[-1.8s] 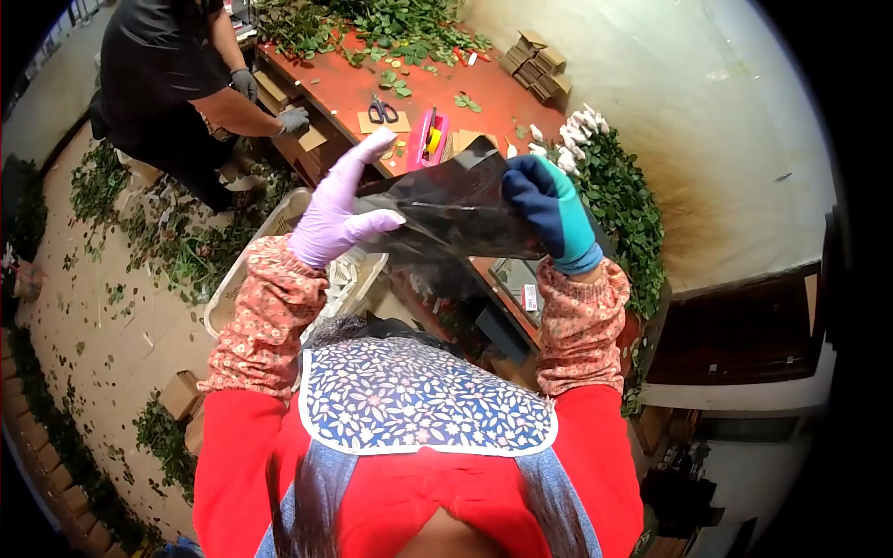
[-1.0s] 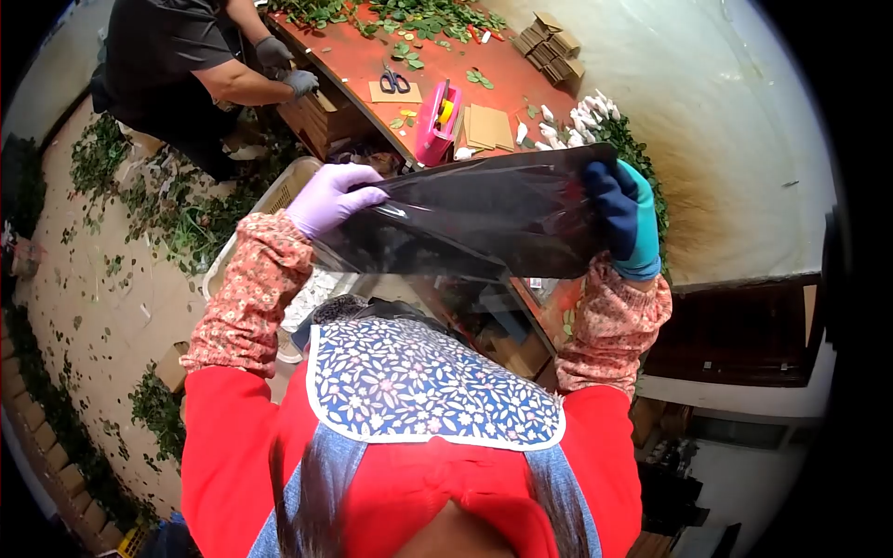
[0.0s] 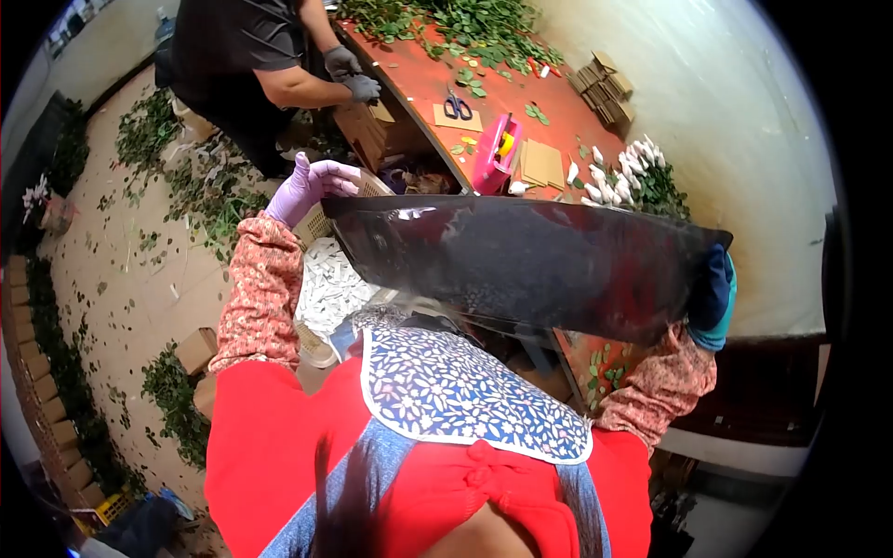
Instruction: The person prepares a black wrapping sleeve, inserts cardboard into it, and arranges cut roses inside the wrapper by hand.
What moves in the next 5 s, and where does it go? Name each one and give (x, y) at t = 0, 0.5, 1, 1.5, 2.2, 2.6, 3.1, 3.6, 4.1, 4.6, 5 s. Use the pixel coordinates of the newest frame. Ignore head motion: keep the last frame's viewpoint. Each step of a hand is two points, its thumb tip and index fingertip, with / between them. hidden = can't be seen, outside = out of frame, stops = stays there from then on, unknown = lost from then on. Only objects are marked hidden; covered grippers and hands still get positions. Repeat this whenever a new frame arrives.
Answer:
black corrugated wrapping sleeve with clear plastic film: (516, 262) (533, 228) (527, 207) (530, 247) (530, 211) (539, 218) (532, 224) (532, 233) (502, 250) (534, 236) (471, 230)
left hand: (303, 155)/(354, 176) (348, 193)/(345, 159) (344, 159)/(340, 160) (332, 142)/(331, 149) (350, 138)/(351, 128) (365, 141)/(364, 141) (356, 145)/(348, 136) (354, 144)/(356, 131) (397, 150)/(402, 143) (479, 155)/(484, 141) (462, 110)/outside
right hand: (714, 258)/(706, 243) (752, 277)/(743, 251) (754, 289)/(747, 262) (723, 277)/(713, 259) (743, 287)/(735, 262) (742, 292)/(737, 267) (733, 293)/(730, 273) (719, 287)/(712, 271) (637, 285)/(626, 280) (645, 220)/(654, 177) (460, 127)/(429, 97)

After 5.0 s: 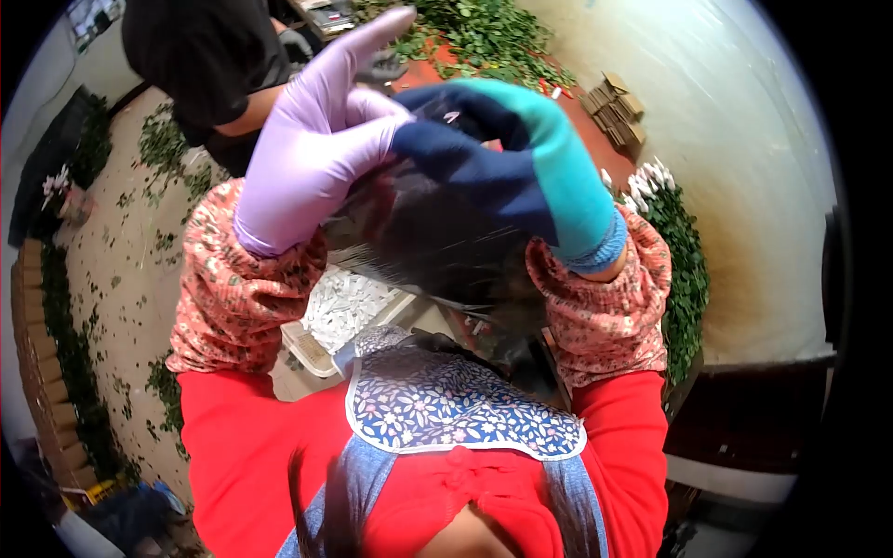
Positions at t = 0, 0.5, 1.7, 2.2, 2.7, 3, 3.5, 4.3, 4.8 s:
black corrugated wrapping sleeve with clear plastic film: (433, 230) (419, 231) (445, 252) (439, 256) (436, 256) (448, 238) (462, 254) (473, 272) (448, 299)
left hand: (424, 128)/(406, 33) (435, 119)/(435, 57) (404, 191)/(415, 179) (406, 229)/(414, 223) (429, 231)/(448, 230) (329, 171)/(346, 162) (422, 235)/(423, 206) (434, 247)/(436, 233) (414, 312)/(424, 319)
right hand: (414, 141)/(398, 118) (436, 137)/(425, 117) (500, 213)/(491, 200) (501, 214)/(490, 201) (513, 207)/(501, 193) (524, 206)/(515, 191) (511, 228)/(506, 215) (528, 251)/(522, 234) (558, 351)/(517, 298)

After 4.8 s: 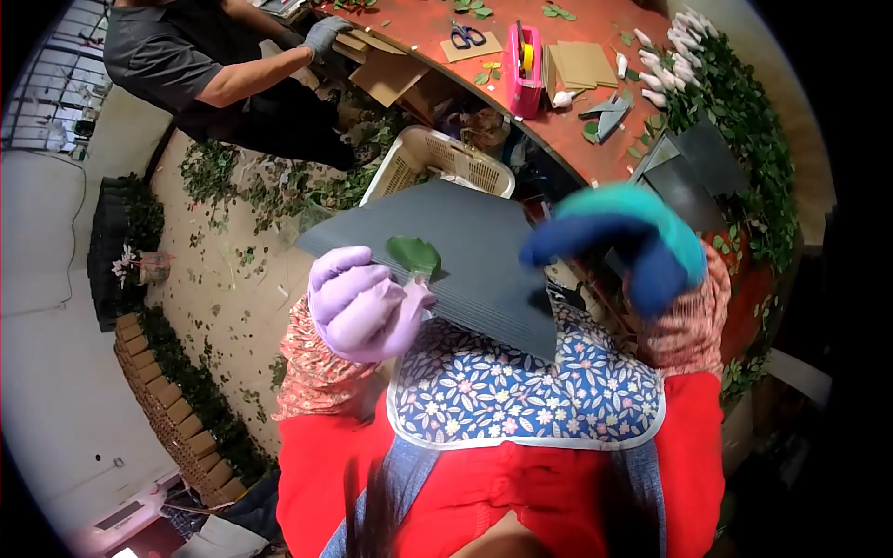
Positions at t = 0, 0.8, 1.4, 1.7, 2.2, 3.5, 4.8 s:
black corrugated wrapping sleeve with clear plastic film: (453, 258) (462, 278) (480, 202) (452, 192) (478, 170) (472, 159) (448, 173)
left hand: (421, 283)/(423, 295) (433, 288)/(438, 301) (425, 180)/(412, 143) (389, 143)/(389, 122) (405, 126)/(408, 114) (230, 144)/(243, 141) (280, 185)/(288, 183)
right hand: (603, 308)/(534, 239) (478, 212)/(471, 192) (527, 206)/(515, 167) (529, 182)/(514, 161) (562, 138)/(532, 115) (628, 175)/(616, 170) (632, 162)/(630, 147)

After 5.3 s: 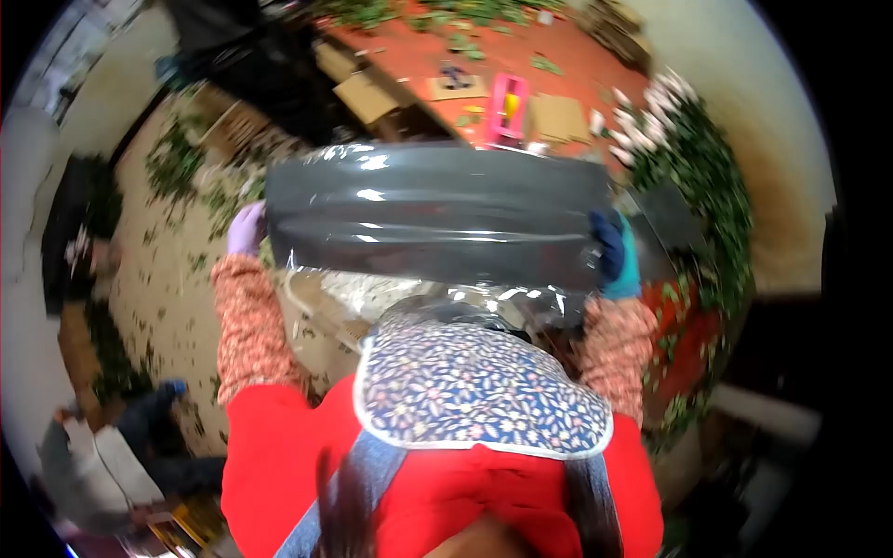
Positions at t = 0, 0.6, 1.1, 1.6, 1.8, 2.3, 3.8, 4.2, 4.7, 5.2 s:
black corrugated wrapping sleeve with clear plastic film: (435, 216) (483, 251) (477, 223) (468, 237) (474, 228) (489, 213) (475, 192) (481, 194) (476, 202) (476, 204)
left hand: (258, 206)/(264, 204) (443, 202)/(466, 173) (419, 135)/(430, 124) (445, 203)/(450, 195) (446, 199)/(446, 197) (462, 195)/(457, 193) (450, 150)/(443, 142) (468, 152)/(463, 147) (472, 166)/(470, 161) (469, 162)/(472, 156)
right hand: (600, 222)/(595, 210) (463, 211)/(466, 200) (473, 209)/(479, 200) (466, 220)/(467, 209) (491, 220)/(489, 214) (483, 129)/(493, 149) (478, 124)/(478, 131) (481, 137)/(482, 142) (480, 150)/(479, 157) (477, 156)/(477, 161)

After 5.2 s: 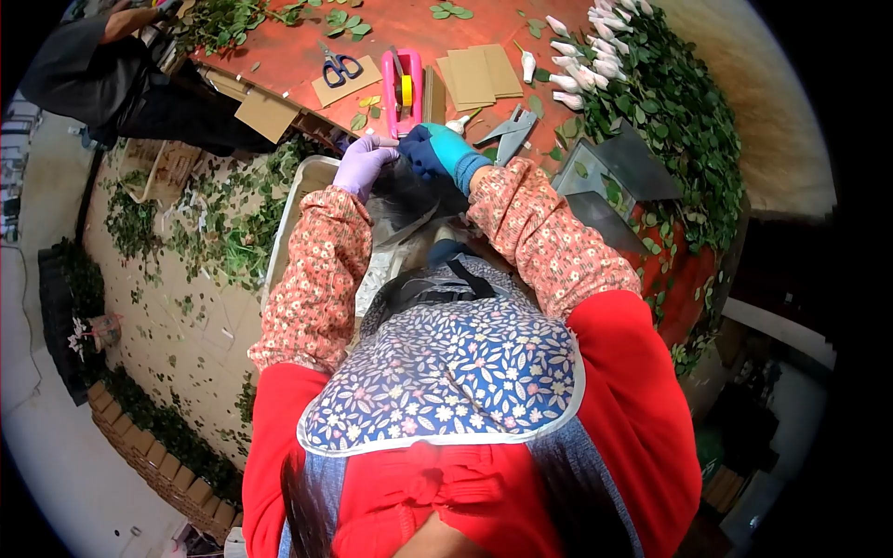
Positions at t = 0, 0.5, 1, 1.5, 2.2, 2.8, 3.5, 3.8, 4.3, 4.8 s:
black corrugated wrapping sleeve with clear plastic film: (410, 193) (415, 192) (436, 188) (438, 192) (427, 193) (435, 192) (428, 203) (426, 200) (422, 198) (443, 211)
left hand: (393, 152)/(395, 145) (406, 158)/(398, 143) (417, 161)/(405, 138) (412, 171)/(397, 150) (408, 163)/(385, 141) (401, 175)/(393, 156) (403, 184)/(398, 174) (400, 182)/(390, 168) (403, 182)/(389, 167) (410, 200)/(392, 179)
right hand: (400, 144)/(401, 149) (398, 156)/(401, 158) (415, 135)/(430, 148) (433, 149)/(427, 135) (410, 163)/(404, 149) (462, 139)/(461, 128) (403, 176)/(410, 175) (396, 169)/(401, 176) (397, 171)/(392, 169) (425, 170)/(426, 180)

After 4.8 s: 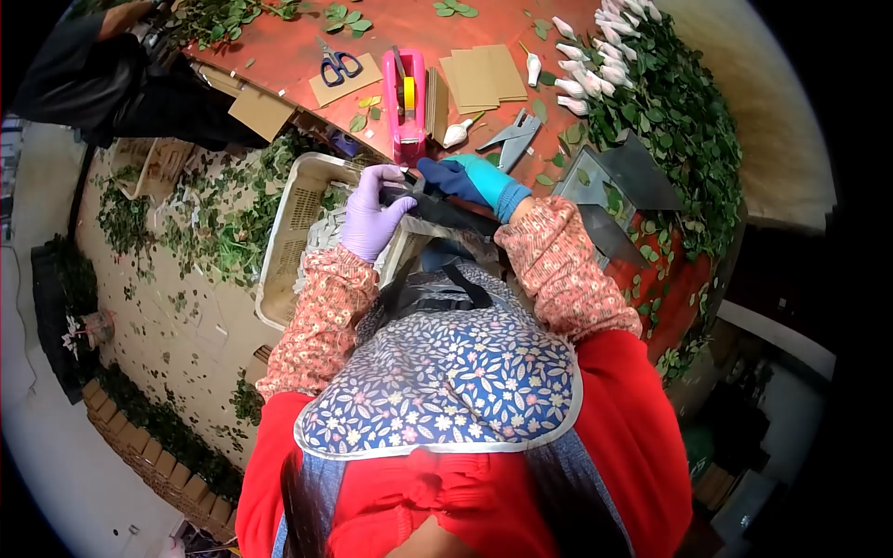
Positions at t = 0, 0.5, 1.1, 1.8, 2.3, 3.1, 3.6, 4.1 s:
black corrugated wrapping sleeve with clear plastic film: (444, 212) (410, 204) (441, 283) (458, 283) (496, 293) (482, 341) (397, 324) (461, 294)
right hand: (427, 171)/(427, 181) (420, 212)/(417, 178) (436, 242)/(437, 236) (465, 272)/(463, 265) (540, 283)/(532, 265) (402, 373)/(402, 344) (529, 307)/(528, 287) (610, 313)/(613, 295)

